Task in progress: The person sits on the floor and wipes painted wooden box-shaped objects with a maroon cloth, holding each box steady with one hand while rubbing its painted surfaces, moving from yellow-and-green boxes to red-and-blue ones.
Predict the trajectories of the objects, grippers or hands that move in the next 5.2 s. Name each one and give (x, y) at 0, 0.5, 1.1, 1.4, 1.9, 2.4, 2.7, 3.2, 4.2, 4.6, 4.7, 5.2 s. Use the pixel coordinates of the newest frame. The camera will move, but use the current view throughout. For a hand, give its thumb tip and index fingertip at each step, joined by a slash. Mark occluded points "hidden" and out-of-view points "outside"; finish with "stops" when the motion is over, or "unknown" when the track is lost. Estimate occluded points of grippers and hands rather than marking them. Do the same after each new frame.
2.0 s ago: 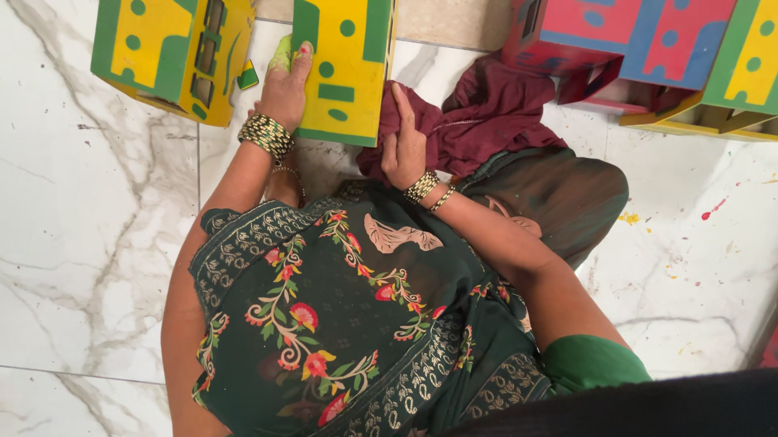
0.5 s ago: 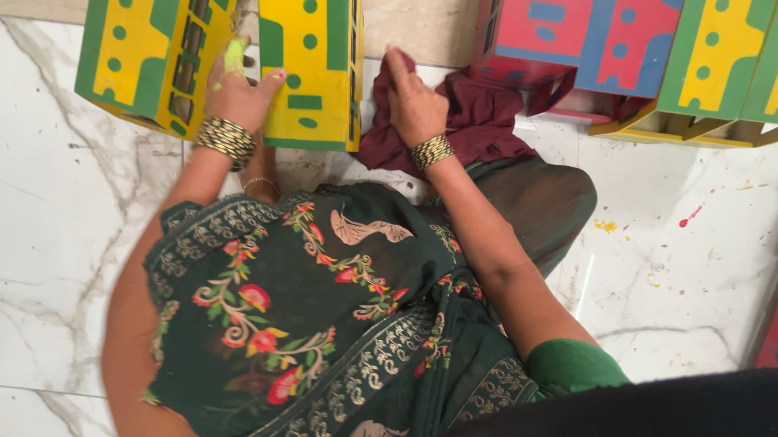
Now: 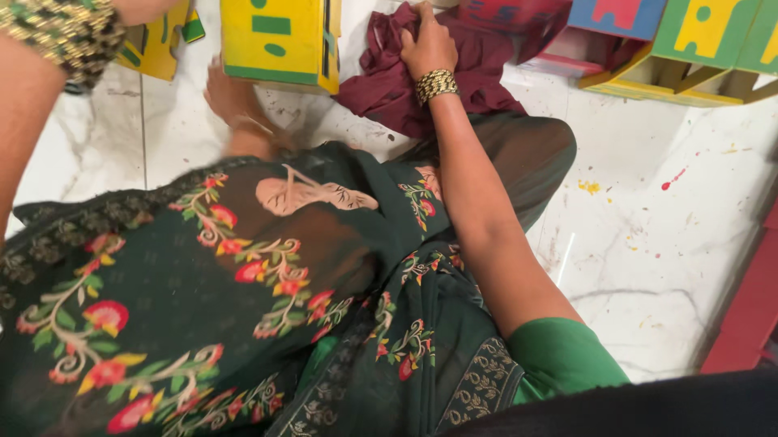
yellow-and-green wooden toy bus: (290, 2) (298, 8) outside outside outside outside outside outside outside outside outside outside
maroon cloth: (425, 79) (432, 75) (425, 66) (418, 63) (424, 63) (417, 89) (413, 107) (413, 106) (415, 59) (412, 97) (412, 98) (417, 65)
right hand: (398, 26)/outside (391, 12)/outside outside outside outside outside (395, 52)/(404, 45) (384, 42)/(395, 35) outside (362, 47)/(358, 32) (351, 62)/(348, 47) (353, 20)/outside

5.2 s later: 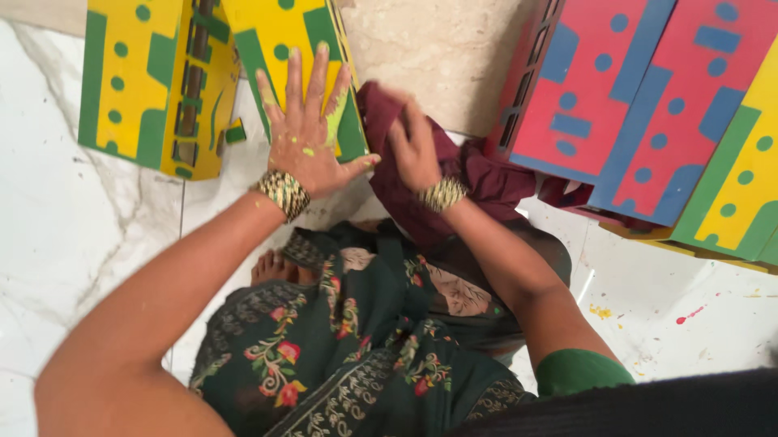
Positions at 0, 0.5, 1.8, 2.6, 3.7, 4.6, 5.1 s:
yellow-and-green wooden toy bus: (295, 63) (296, 71) (290, 63) (287, 59) (311, 77) (309, 85) (307, 88)
left hand: (375, 161)/(343, 62) (348, 94)/(257, 25) (331, 88)/(248, 17) (324, 80)/(250, 12) (342, 114)/(279, 43) (344, 115)/(275, 53) (342, 107)/(273, 44)
right hand: (388, 129)/(379, 96) (378, 136)/(379, 121) (373, 146)/(358, 116) (359, 155)/(352, 117) (371, 155)/(361, 128) (371, 114)/(373, 98) (368, 99)/(371, 82)

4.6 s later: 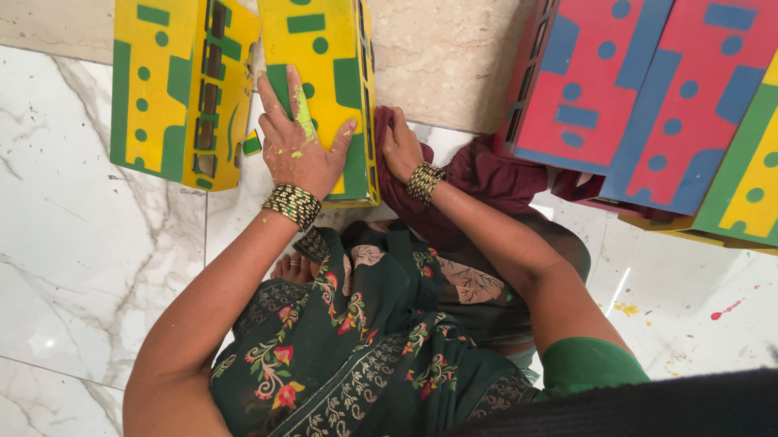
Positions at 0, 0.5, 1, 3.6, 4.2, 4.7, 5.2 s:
yellow-and-green wooden toy bus: (319, 95) (317, 98) (318, 92) (367, 107) (361, 112) (367, 118) (338, 130)
maroon cloth: (459, 180) (458, 178) (455, 172) hidden (468, 178) (483, 166) (480, 165)
left hand: (353, 122)/(285, 67) (351, 114)/(283, 58) (350, 115)/(284, 58) (368, 143)/(317, 95) (363, 147)/(309, 88) (358, 161)/(310, 102) (370, 161)/(290, 93)
right hand: (382, 119)/(383, 103) (377, 105)/(380, 88) (375, 104)/(378, 84) unknown

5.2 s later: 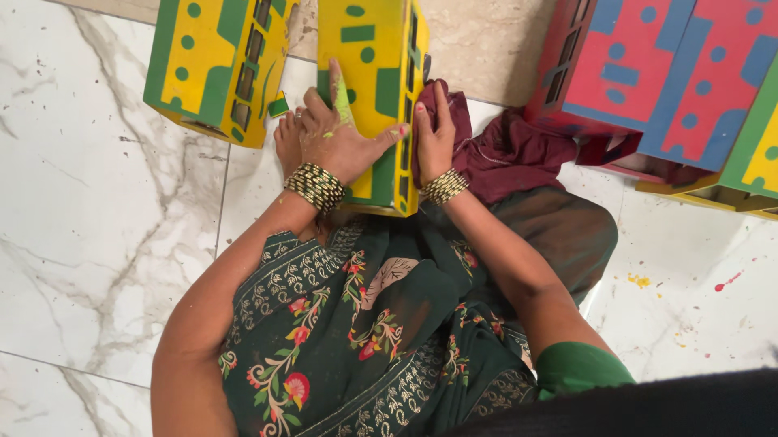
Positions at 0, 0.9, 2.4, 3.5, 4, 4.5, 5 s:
yellow-and-green wooden toy bus: (370, 100) (355, 96) (356, 99) (358, 105) (357, 96) (354, 97) (349, 98)
maroon cloth: (496, 148) (489, 148) (491, 162) (475, 146) (478, 149) (481, 145) (497, 160)
left hand: (398, 133)/(325, 59) (376, 129)/(314, 61) (374, 120)/(316, 56) (378, 126)/(324, 60) (373, 121)/(318, 57) (373, 122)/(320, 57) (358, 114)/(305, 52)
right hand: (421, 105)/(437, 80) (409, 53)/(421, 16) (407, 148)/(404, 109) (397, 14)/outside (389, 175)/(397, 121) (435, 11)/(422, 1) (407, 129)/(401, 115)

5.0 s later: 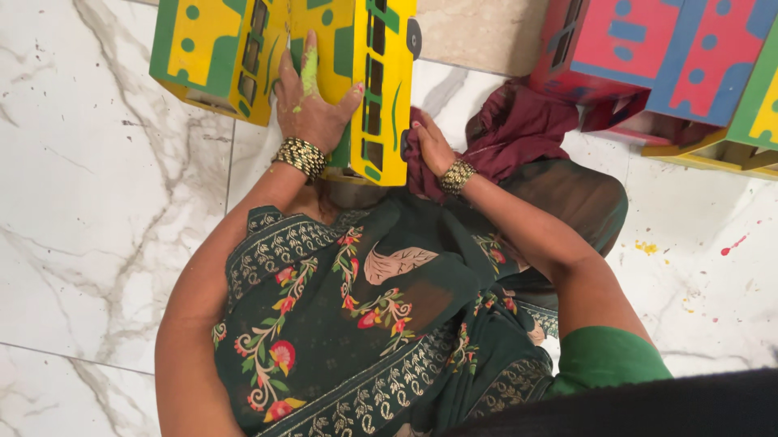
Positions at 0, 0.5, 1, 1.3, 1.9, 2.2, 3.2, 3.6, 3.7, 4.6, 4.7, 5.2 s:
yellow-and-green wooden toy bus: (353, 75) (353, 70) (370, 57) (366, 53) (377, 51) (380, 51) (382, 61) (380, 70) (382, 66) (371, 55) stops
maroon cloth: (501, 136) (485, 142) (485, 142) (476, 141) (478, 125) (471, 114) hidden hidden hidden (474, 117) (471, 111) (476, 126)
left hand: (361, 92)/(307, 28) (350, 69)/(289, 21) (382, 79)/(310, 22) (375, 70)/(317, 47) (368, 73)/(326, 52) (374, 72)/(334, 55) (355, 83)/(327, 76) (356, 84)/(332, 63) (354, 85)/(326, 73) (346, 81)/(317, 66) stops
right hand: (410, 107)/(403, 95) (405, 148)/(389, 155) (413, 105)/(403, 140) (407, 117)/(422, 139) (411, 91)/(414, 69) outside unknown

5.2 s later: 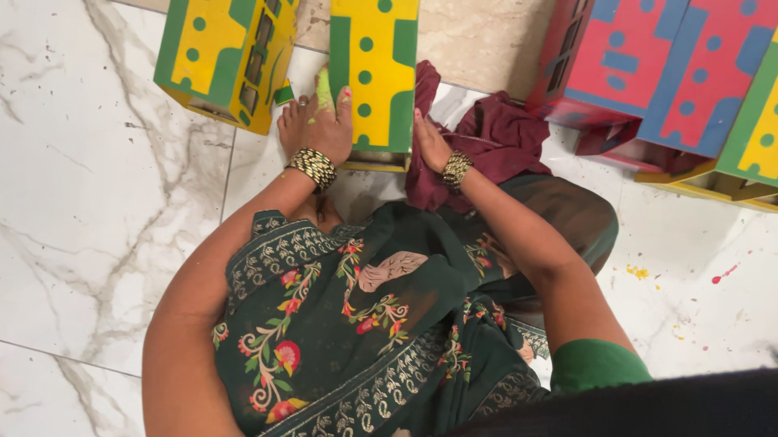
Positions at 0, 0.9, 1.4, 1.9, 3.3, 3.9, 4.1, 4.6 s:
yellow-and-green wooden toy bus: (373, 68) (364, 53) (369, 49) (350, 41) (360, 54) (375, 68) (358, 77) (346, 105)
maroon cloth: (474, 143) (463, 155) (468, 153) (477, 156) (474, 146) (477, 133) (468, 142) (479, 159)
left hand: (347, 95)/(319, 81) (397, 86)/(335, 15) (379, 110)/(351, 14) (329, 107)/(327, 20) (316, 100)/(356, 40) (380, 124)/(374, 47) (379, 98)/(370, 32) (378, 101)/(337, 31)
right hand: (412, 96)/(400, 94) (414, 117)/(413, 117) (448, 100)/(473, 51) (483, 111)/(475, 101) (486, 98)/(468, 73) (488, 45)/(478, 52) (462, 78)/(456, 82) (419, 153)/(417, 155)

